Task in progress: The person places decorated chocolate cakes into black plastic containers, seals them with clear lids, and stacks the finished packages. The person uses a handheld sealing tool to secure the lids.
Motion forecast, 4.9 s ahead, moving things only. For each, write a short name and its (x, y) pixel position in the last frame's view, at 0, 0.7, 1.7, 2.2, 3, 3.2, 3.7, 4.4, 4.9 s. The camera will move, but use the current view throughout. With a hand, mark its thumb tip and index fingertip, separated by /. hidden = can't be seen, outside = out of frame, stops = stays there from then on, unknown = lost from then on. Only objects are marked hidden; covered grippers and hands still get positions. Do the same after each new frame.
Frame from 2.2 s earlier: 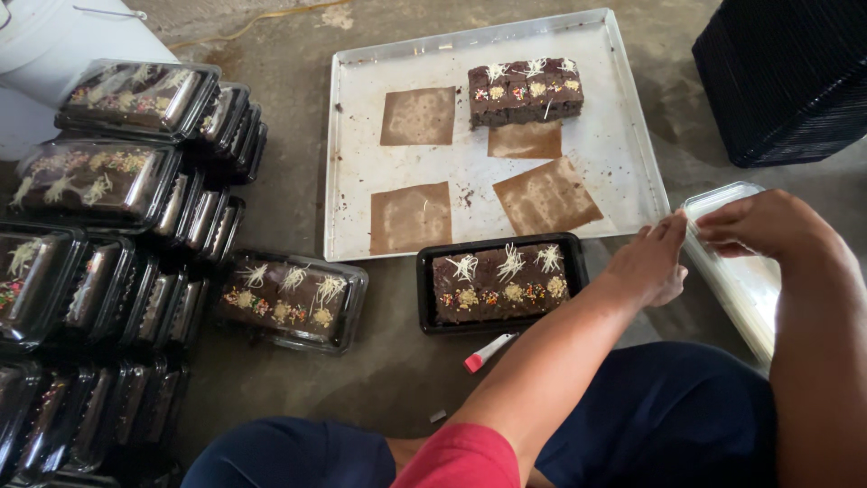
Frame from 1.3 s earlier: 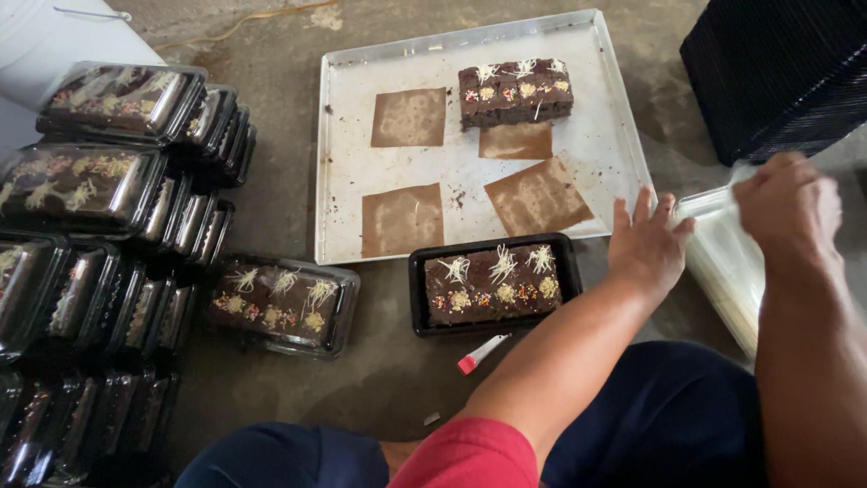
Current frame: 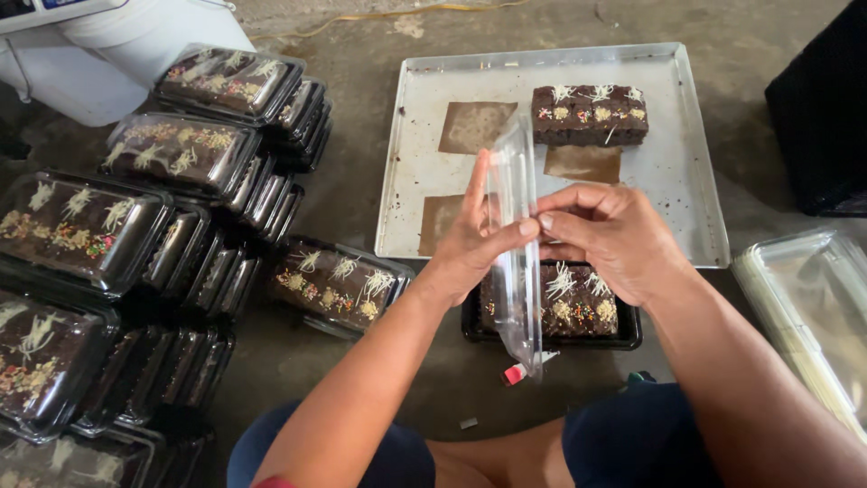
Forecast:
black container with decorated chocolate cake: (553, 302) (553, 302) (553, 302) (553, 302) (552, 302) (552, 302) (546, 315) (529, 294) (531, 287)
clear plastic lid: (515, 247) (521, 245) (480, 234) (545, 285) (551, 299) (552, 299) (546, 312) (528, 291) (531, 285)
clear plastic lid: (522, 247) (532, 236) (713, 262) (789, 273) stops
left hand: (530, 226)/(480, 155) (491, 214)/(510, 153) (467, 183)/(498, 177) (562, 338)/(591, 241) (489, 268)/(466, 246) (486, 265)/(465, 252) (466, 271)/(462, 273) (455, 250)/(457, 247) (454, 240)/(453, 247)
right hand: (549, 216)/(538, 212) (554, 214)/(561, 198) unknown

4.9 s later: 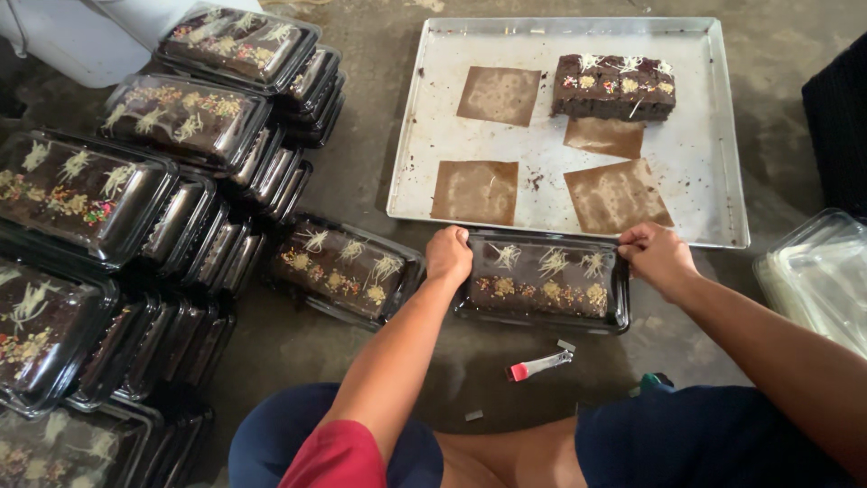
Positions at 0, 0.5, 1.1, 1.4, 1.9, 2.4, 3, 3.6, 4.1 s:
black container with decorated chocolate cake: (542, 281) (539, 278) (532, 264) (527, 264) (516, 268) (510, 273) (499, 273) stops
clear plastic lid: (542, 278) (539, 275) (532, 261) (527, 261) (516, 265) (510, 270) (498, 270) stops
small metal stapler with red tips: (539, 365) (539, 365) (539, 365) (539, 365) (539, 365) (541, 357) (644, 304) (616, 318) (616, 308)
left hand: (465, 228)/(463, 235) (457, 263)/(453, 271) (451, 278)/(453, 269) (444, 286)/(449, 279) (428, 289)/(427, 282) (515, 318)/(519, 236) (507, 320)/(502, 237) stops
right hand: (618, 248)/(619, 242) (621, 298)/(618, 300) (608, 296)/(599, 292) (602, 295)/(592, 290) (601, 294)/(609, 300) (542, 362)/(535, 347) (625, 316)/(618, 312) (592, 304)/(603, 319) (587, 310)/(597, 314)

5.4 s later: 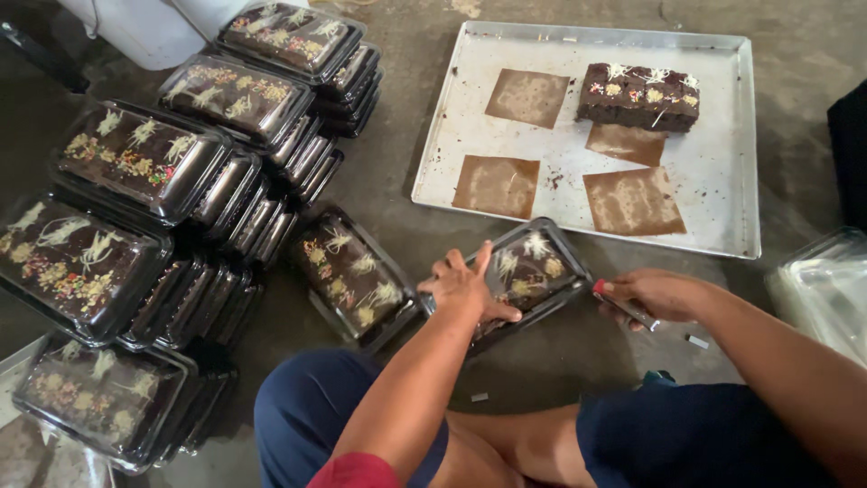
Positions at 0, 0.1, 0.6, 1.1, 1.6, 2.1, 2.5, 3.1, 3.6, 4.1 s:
black container with decorated chocolate cake: (507, 283) (497, 287) (482, 256) (478, 259) (477, 260) (489, 247) stops
clear plastic lid: (507, 281) (497, 285) (482, 253) (478, 256) (477, 257) (489, 244) stops
small metal stapler with red tips: (625, 305) (619, 301) (596, 272) (558, 329) (562, 322) (606, 291) (583, 295) (580, 293) (581, 289) (587, 283)
left hand: (517, 321)/(482, 240) (515, 320)/(468, 244) (507, 266)/(440, 223) (508, 260)/(428, 237) (499, 257)/(421, 244) (545, 287)/(520, 268) (518, 286)/(518, 216) stops
right hand: (603, 285)/(600, 303) (600, 278)/(596, 294) (579, 258)/(571, 270) (533, 315)/(539, 336) (541, 308)/(546, 327) (589, 273)/(580, 288) (568, 278)/(563, 298) (567, 274)/(565, 293) (569, 269)/(563, 285) (572, 268)/(571, 287)

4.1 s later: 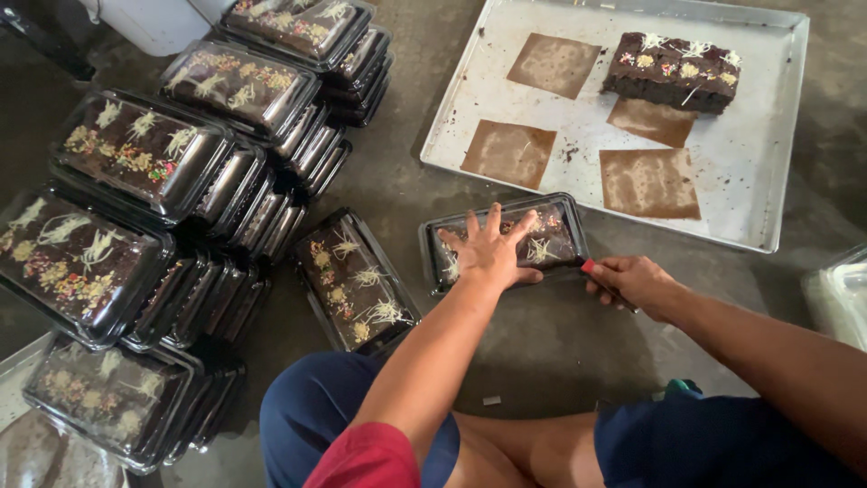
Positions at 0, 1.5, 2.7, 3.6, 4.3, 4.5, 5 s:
black container with decorated chocolate cake: (504, 244) (509, 260) (428, 218) (408, 189) stops
clear plastic lid: (504, 241) (509, 257) (427, 215) (408, 186) stops
small metal stapler with red tips: (608, 285) (594, 335) (597, 355) stops
left hand: (541, 284)/(532, 213) (528, 254)/(471, 216) (426, 302)/(400, 217) (425, 266)/(435, 208) (474, 258)/(465, 206) (499, 264)/(491, 212) (505, 270)/(497, 227)
right hand: (592, 267)/(590, 287) (570, 338)/(572, 345) (471, 226)/(464, 197) (467, 173)/(461, 159) (863, 177)/outside outside (853, 149)/(855, 112)

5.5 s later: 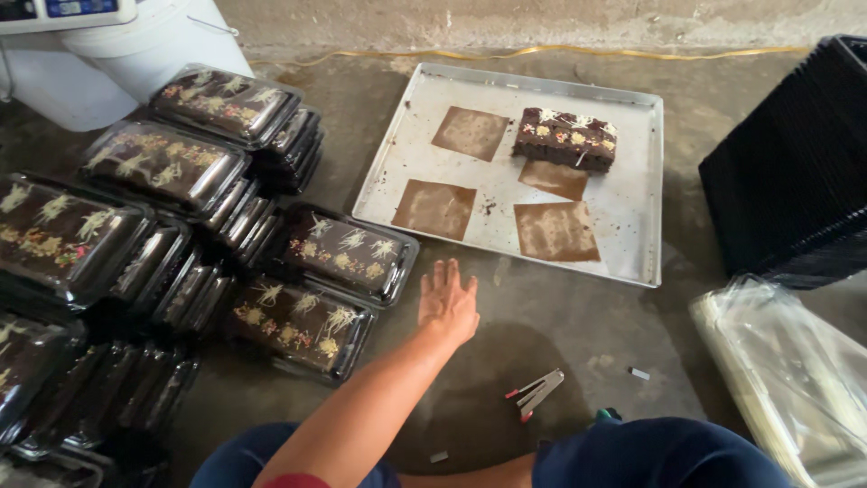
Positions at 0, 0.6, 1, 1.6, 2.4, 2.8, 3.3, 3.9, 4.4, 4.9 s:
empty black plastic container: hidden (842, 11) (541, 252) (504, 282) (525, 283) (542, 321) (527, 329) (526, 324) (581, 251) (613, 182)
small bunch of nested black containers: hidden (839, 18) (547, 252) (512, 284) (531, 278) (545, 316) (531, 326) (531, 324) (546, 328) (623, 287)
left hand: (474, 318)/(470, 276) (524, 307)/(508, 273) (437, 236)/(461, 252) (423, 258)/(425, 276) (463, 249)/(457, 246) (483, 265)/(464, 244) (472, 278)/(467, 246) (493, 277)/(472, 244) (482, 290)/(468, 266) (541, 270)/(516, 257)
right hand: (713, 201)/(709, 170) (706, 209)/(700, 174) (626, 263)/(603, 227) (557, 348)/(527, 310) (501, 273)/(502, 265) (508, 282)/(503, 270) (497, 287)/(493, 276) (504, 284)/(504, 271) (551, 212)/(548, 203) (528, 180)/(530, 171)

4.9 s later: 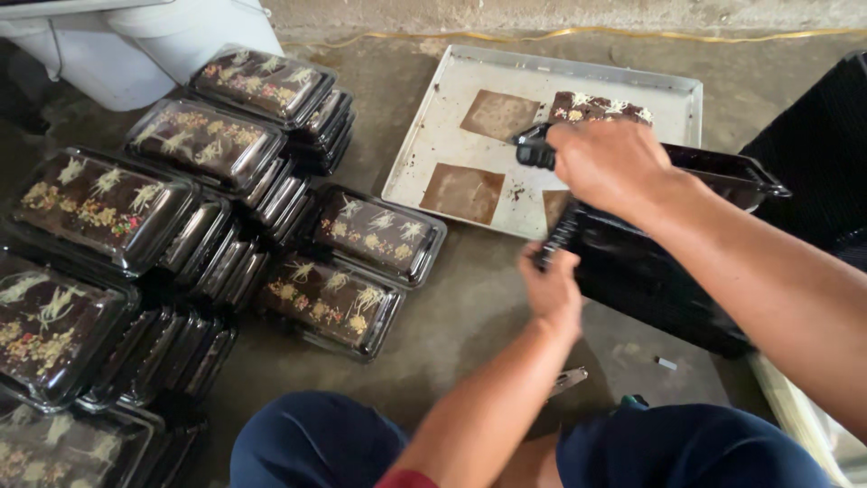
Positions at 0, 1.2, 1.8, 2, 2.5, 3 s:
empty black plastic container: (657, 165) (524, 292) (521, 277) stops
small bunch of nested black containers: (650, 278) (657, 353) stops
decorated chocolate loaf cake: (601, 113) (601, 113) (601, 113) (601, 113) (591, 117) (581, 141)
left hand: (570, 256)/(545, 243) (517, 263)/(508, 262) (545, 210)/(537, 200) (589, 205)/(590, 177) (568, 127)/(578, 146) (506, 126)/(538, 140)
right hand: (564, 164)/(566, 154) (567, 249)/(558, 239) (642, 148)/(637, 155) (668, 115)/(651, 142) (670, 97)/(636, 132) (651, 143)/(622, 161)

